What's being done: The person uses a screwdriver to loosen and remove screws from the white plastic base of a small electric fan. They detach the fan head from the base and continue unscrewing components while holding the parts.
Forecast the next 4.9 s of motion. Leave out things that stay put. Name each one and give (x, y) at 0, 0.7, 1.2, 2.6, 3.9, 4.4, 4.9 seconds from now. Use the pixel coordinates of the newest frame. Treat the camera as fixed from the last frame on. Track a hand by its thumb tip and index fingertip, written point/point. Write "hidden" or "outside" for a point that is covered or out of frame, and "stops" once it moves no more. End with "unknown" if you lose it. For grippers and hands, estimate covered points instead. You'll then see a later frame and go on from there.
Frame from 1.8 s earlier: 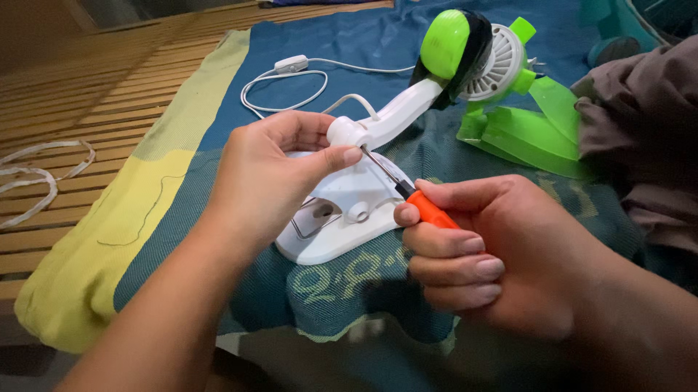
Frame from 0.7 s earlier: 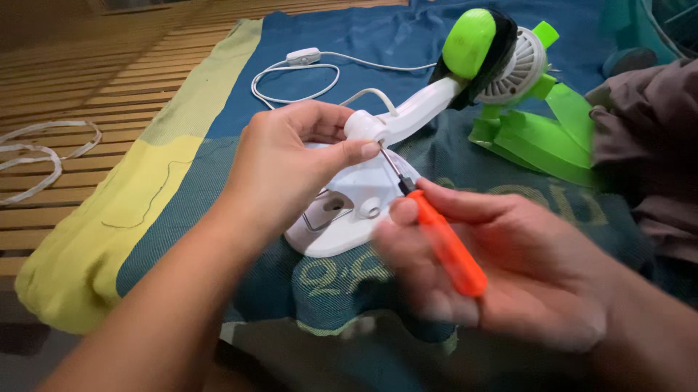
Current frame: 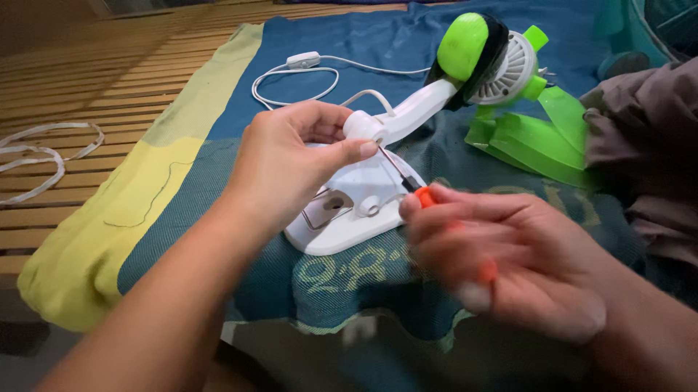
white and green clip fan: (395, 126) (405, 121) (403, 123) (389, 105) (380, 112) (391, 117) (399, 116)
orange-handled screwdriver: (426, 199) (447, 202) (449, 199) (476, 202) (483, 196) (457, 173) (464, 184)
left hand: (372, 151)/(359, 126) (364, 97)/(372, 124) (383, 141)/(371, 126) (359, 112)/(351, 98) (347, 133)/(363, 130) (353, 137)/(363, 131) (384, 148)/(375, 147)
right hand: (441, 184)/(413, 200) (461, 187)/(423, 208) (431, 184)/(418, 219) (481, 178)/(466, 213) (478, 167)/(448, 193) (450, 184)/(461, 193) (458, 179)/(447, 200)

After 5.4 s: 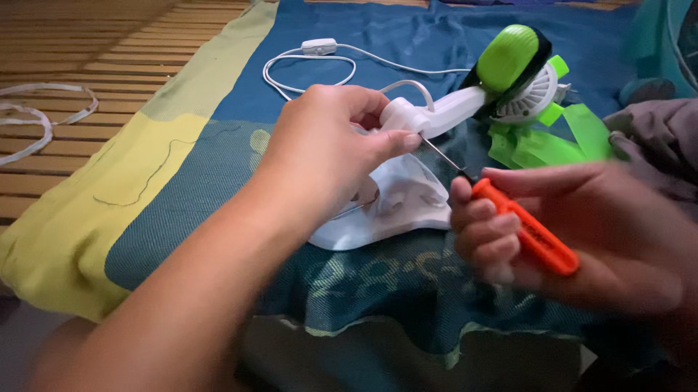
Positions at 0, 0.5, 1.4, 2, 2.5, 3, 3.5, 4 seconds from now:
white and green clip fan: (436, 119) (446, 122) (446, 107) (452, 134) (447, 119) (411, 77) (431, 103) (430, 108)
orange-handled screwdriver: (496, 201) (467, 179) (451, 184) (467, 222) (464, 204) (517, 147) (493, 192) (487, 190)
left hand: (413, 144)/(404, 126) (423, 158)/(401, 112) (399, 142)/(402, 100) (422, 194)/(427, 174) (409, 167)/(425, 93) (390, 70)/(372, 77) (398, 89)/(390, 120) (391, 77)/(382, 105)
right hand: (480, 176)/(449, 192) (467, 196)/(459, 201) (447, 198)/(439, 191) (464, 245)/(467, 223) (458, 226)/(464, 203) (498, 131)/(484, 142) (480, 168)/(476, 210) (482, 168)/(490, 218)

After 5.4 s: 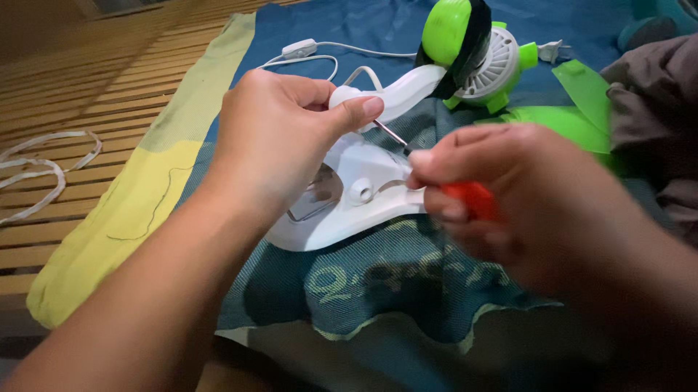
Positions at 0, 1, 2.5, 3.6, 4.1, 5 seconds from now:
white and green clip fan: (390, 103) (339, 74) (346, 63) (351, 79) (369, 92) (383, 104)
orange-handled screwdriver: (453, 189) (516, 53) outside outside outside outside
left hand: (376, 108)/(363, 123) (277, 52)/(298, 81) (330, 125)/(347, 94) (351, 113)/(342, 107) (372, 127)/(332, 74) (384, 135)/(334, 59)
right hand: (420, 162)/(422, 182) (449, 41)/(416, 52) outside outside (408, 11)/(403, 4) (450, 13)/(443, 2)

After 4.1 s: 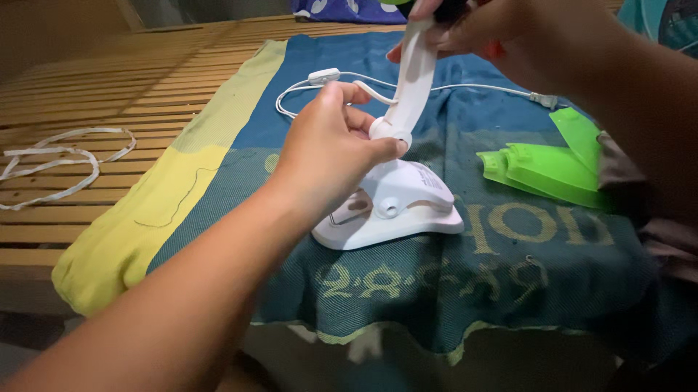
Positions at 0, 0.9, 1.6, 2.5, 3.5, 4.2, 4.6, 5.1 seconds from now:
white and green clip fan: (400, 120) (415, 131) (437, 145) (413, 120) (419, 124) (414, 140) (420, 127) (408, 128)
orange-handled screwdriver: (496, 49) (562, 30) hidden hidden hidden hidden hidden (587, 33)
left hand: (401, 149)/(369, 102) (412, 157)/(377, 90) (409, 179)/(397, 132) (415, 146)/(389, 139) (429, 142)/(389, 142) (445, 93)/(366, 42) (473, 92)/(413, 109) (448, 81)/(391, 113)
right hand: (440, 58)/(437, 52) (479, 65)/(474, 56) (489, 87)/(484, 71) unknown

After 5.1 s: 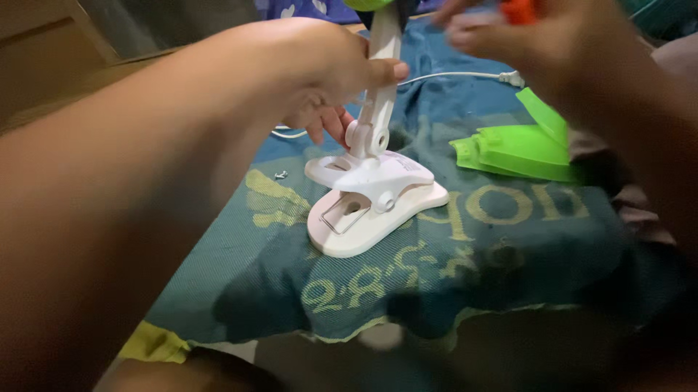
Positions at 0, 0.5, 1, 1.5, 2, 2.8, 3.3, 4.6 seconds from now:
orange-handled screwdriver: (518, 11) (463, 167) (456, 177) (453, 178) (453, 182) (439, 179) (446, 190) (451, 190)
left hand: (404, 72)/(356, 109) (395, 67)/(368, 71) (406, 76)/(379, 83) (409, 72)/(386, 95) (403, 79)/(370, 97) (404, 78)/(359, 106) (405, 80)/(373, 99) (410, 87)/(372, 111)
right hand: (451, 49)/(447, 37) (464, 181)/(475, 201) (445, 187)/(449, 198) (444, 195)/(455, 198) (447, 199)/(454, 198) (438, 189)/(452, 217) (447, 173)/(427, 210) (439, 176)/(440, 203)

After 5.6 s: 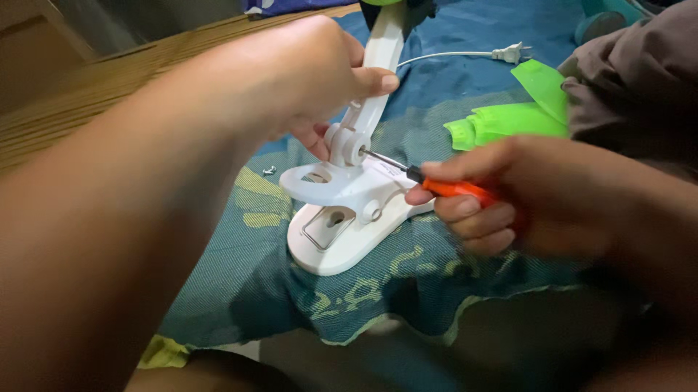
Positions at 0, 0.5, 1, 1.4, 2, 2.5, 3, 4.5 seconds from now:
white and green clip fan: (359, 128) (363, 128) (363, 130) (357, 131) (362, 130) (360, 132) (360, 130) (374, 149)
orange-handled screwdriver: (438, 185) (445, 188) (435, 201) (431, 179) (436, 197) (439, 199) (435, 199) (450, 227)
left hand: (402, 76)/(366, 98) (403, 75)/(368, 93) (402, 79)/(368, 100) (402, 82)/(361, 103) (401, 84)/(364, 106) (398, 86)/(361, 109) (398, 83)/(370, 101) (405, 111)/(379, 143)
right hand: (434, 168)/(440, 196) (411, 188)/(408, 207) (439, 181)/(427, 213) (414, 197)/(434, 202) (430, 178)/(426, 215) (441, 182)/(430, 211) (425, 189)/(409, 209) (448, 203)/(427, 235)

